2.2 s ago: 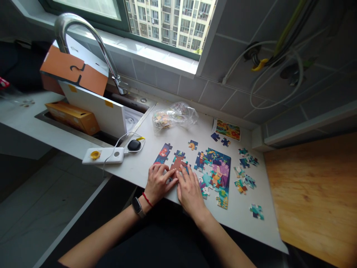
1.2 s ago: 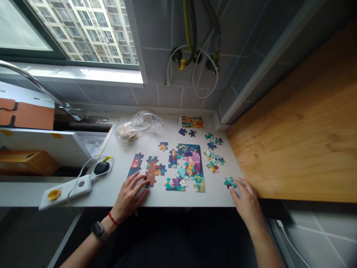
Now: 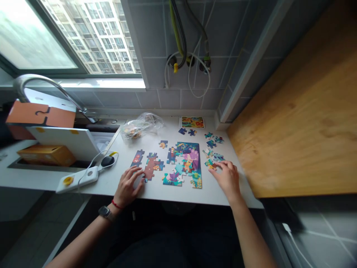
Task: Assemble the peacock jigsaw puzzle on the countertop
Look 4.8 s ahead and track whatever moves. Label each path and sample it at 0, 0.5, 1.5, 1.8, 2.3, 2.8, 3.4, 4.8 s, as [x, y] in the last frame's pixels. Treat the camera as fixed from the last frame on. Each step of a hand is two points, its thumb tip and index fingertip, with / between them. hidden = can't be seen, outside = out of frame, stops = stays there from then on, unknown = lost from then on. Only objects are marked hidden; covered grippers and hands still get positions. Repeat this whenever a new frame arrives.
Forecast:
green puzzle piece with yellow leaf: [210, 164] [191, 169] [154, 175] [154, 173] [153, 173] [152, 173] [155, 174] [160, 177]
left hand: [142, 178]/[144, 172] [142, 179]/[145, 172] [148, 179]/[151, 174] [148, 178]/[151, 174] [148, 178]/[151, 174] [147, 176]/[150, 173] [147, 177]/[150, 170] [148, 180]/[155, 177]
right hand: [210, 166]/[214, 164] [193, 165]/[195, 158] [158, 179]/[154, 172] [158, 178]/[154, 172] [158, 179]/[153, 171] [157, 178]/[153, 171] [158, 178]/[153, 166] [170, 181]/[167, 175]

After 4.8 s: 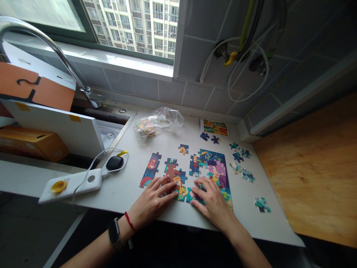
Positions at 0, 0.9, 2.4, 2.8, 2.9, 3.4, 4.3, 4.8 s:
left hand: [168, 196]/[178, 193] [171, 197]/[183, 197] [172, 192]/[176, 181] [173, 193]/[176, 185] [173, 194]/[176, 185] [173, 195]/[177, 186] [170, 193]/[173, 174] [168, 188]/[174, 178]
right hand: [193, 199]/[190, 191] [197, 203]/[196, 187] [199, 204]/[193, 196] [188, 181]/[182, 176] [186, 181]/[181, 177] [188, 178]/[181, 176] [189, 175]/[182, 173] [188, 174]/[183, 172]

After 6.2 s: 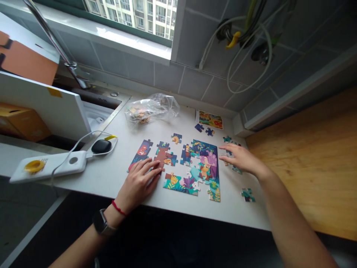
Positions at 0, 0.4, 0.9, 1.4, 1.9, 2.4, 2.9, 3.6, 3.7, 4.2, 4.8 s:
teal leaf-patterned puzzle piece: [238, 146] [238, 146] [237, 146] [237, 145] [234, 164] hidden hidden [236, 168] stops
pale mint and white puzzle piece: [226, 159] [226, 159] [226, 159] [226, 159] [226, 159] [226, 159] [225, 162] [200, 187] [200, 187] [199, 186] [201, 188]
right hand: [220, 156]/[217, 148] [240, 155]/[235, 146] [234, 152]/[235, 145] [234, 141]/[239, 142] [231, 158]/[230, 159] [222, 162]/[227, 158] [224, 165]/[224, 157] [207, 196]/[200, 188] [206, 195]/[200, 188] [206, 194]/[199, 187] [215, 163]/[213, 155]

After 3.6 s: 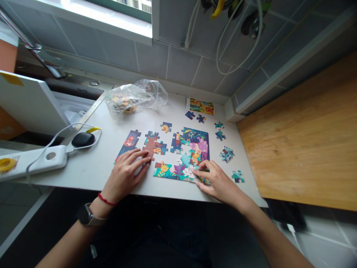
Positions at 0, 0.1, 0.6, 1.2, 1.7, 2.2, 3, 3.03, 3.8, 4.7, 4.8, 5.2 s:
teal and green puzzle piece: [219, 125] [219, 125] [219, 125] [219, 125] [219, 125] [218, 126] [177, 156] [176, 156] [177, 157] [178, 156] [179, 156] [176, 154]
left hand: [147, 164]/[152, 159] [147, 165]/[152, 159] [147, 165]/[152, 159] [147, 165]/[152, 159] [147, 165]/[153, 159] [145, 165]/[153, 160] [170, 165]/[177, 157] [170, 165]/[176, 158] [166, 163]/[175, 162] [176, 170]/[172, 166] [176, 171]/[172, 166] [179, 175]/[176, 166]
right hand: [197, 181]/[191, 174] [197, 180]/[190, 174] [196, 179]/[190, 173] [205, 149]/[204, 141] [220, 130]/[224, 127] [216, 128]/[218, 125] [179, 167]/[176, 154] [180, 165]/[177, 153] [184, 162]/[178, 159] [194, 150]/[192, 142] [193, 157]/[191, 145] [193, 158]/[193, 149]

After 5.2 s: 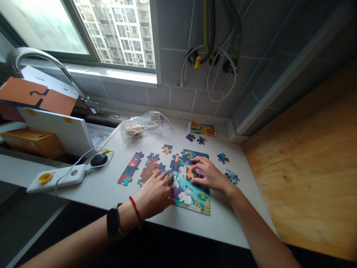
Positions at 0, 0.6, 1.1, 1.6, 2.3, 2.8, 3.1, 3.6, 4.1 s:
dark blue corner puzzle piece: [191, 137] [191, 137] [191, 137] [191, 138] [187, 139] [172, 140] [156, 141] [155, 146] [153, 147]
left hand: [175, 200]/[173, 189] [161, 196]/[166, 193] [181, 172]/[184, 168] [187, 139]/[194, 136] [190, 140]/[190, 135] [174, 135]/[178, 137] [154, 139]/[164, 138] [152, 147]/[160, 142] [149, 143]/[158, 136]
right hand: [191, 181]/[191, 172] [230, 146]/[232, 148] [213, 152]/[220, 160] [225, 151]/[219, 148] [217, 148]/[212, 159] [214, 149]/[211, 159] [209, 153]/[207, 160] [174, 158]/[175, 164] [154, 146]/[154, 143]

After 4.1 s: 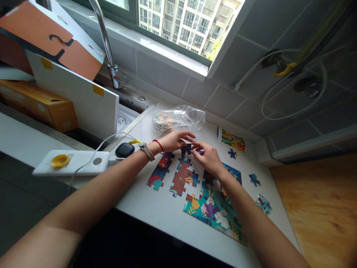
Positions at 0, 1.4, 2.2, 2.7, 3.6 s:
dark blue corner puzzle piece: [186, 150] [175, 148] [179, 148] stops
left hand: [183, 144]/[195, 139] [165, 163]/[173, 157] [172, 161]/[179, 155] stops
right hand: [192, 150]/[190, 145] [185, 147]/[186, 151] [186, 189]/[183, 172] [181, 172]/[183, 160] [180, 159]/[181, 153]

